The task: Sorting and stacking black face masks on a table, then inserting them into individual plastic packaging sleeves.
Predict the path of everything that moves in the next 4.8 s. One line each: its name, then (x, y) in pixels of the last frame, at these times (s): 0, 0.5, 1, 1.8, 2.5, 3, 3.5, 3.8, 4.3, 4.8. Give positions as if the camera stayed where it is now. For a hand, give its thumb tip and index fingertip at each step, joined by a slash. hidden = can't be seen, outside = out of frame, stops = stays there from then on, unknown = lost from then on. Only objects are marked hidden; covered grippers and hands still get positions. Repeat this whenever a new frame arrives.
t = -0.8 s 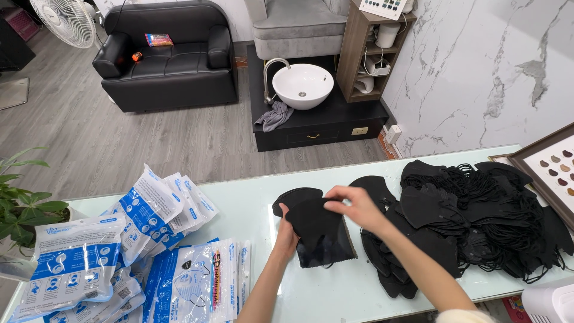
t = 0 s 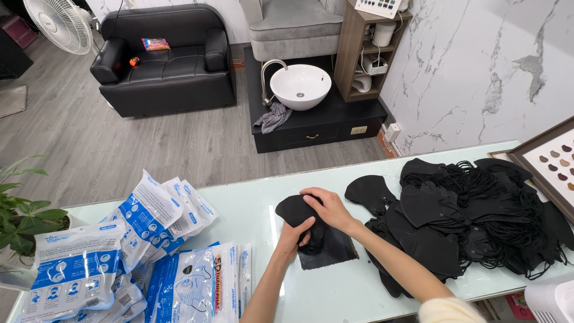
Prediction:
black face mask: (368, 191) (368, 191) (364, 191) (362, 192) (316, 208) (298, 209) hidden hidden hidden hidden
left hand: (314, 217)/(309, 208) (311, 215)/(310, 209) (310, 214)/(309, 215) (309, 212)/(309, 217) (291, 204)/(301, 201) (306, 214)/(307, 205) (311, 217)/(307, 207) (312, 218)/(310, 209) (314, 217)/(309, 228) (314, 216)/(310, 224)
right hand: (305, 197)/(301, 189) (346, 177)/(338, 167) (368, 186)/(361, 176) (373, 180)/(371, 180) (331, 194)/(327, 190) (306, 196)/(307, 192) (311, 190)/(308, 180) (368, 186)/(355, 175) (374, 190)/(365, 174) (375, 185)/(373, 178)

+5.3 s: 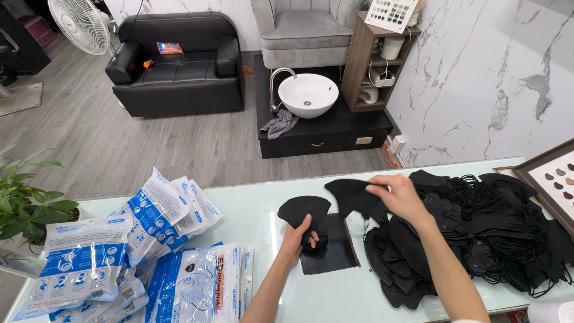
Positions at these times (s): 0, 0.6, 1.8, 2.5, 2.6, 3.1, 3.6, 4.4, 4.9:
black face mask: (355, 195) (309, 213) hidden hidden hidden hidden hidden hidden hidden
black face mask: hidden (373, 201) (373, 201) (369, 201) (369, 201) (360, 192) (308, 217) (304, 215) hidden
left hand: (310, 214)/(316, 222) (294, 212)/(316, 216) (317, 219)/(311, 230) (317, 219)/(312, 226) (317, 218)/(313, 226) (310, 212)/(309, 227) (275, 208)/(303, 205) (315, 219)/(310, 211) (315, 217)/(311, 225)
right hand: (368, 189)/(366, 189) (320, 205)/(320, 203) (376, 192)/(371, 179) (376, 193)/(375, 186) (377, 192)/(376, 187) (367, 182)/(366, 180) (320, 209)/(318, 206) (312, 202)/(307, 194) (374, 202)/(363, 186)

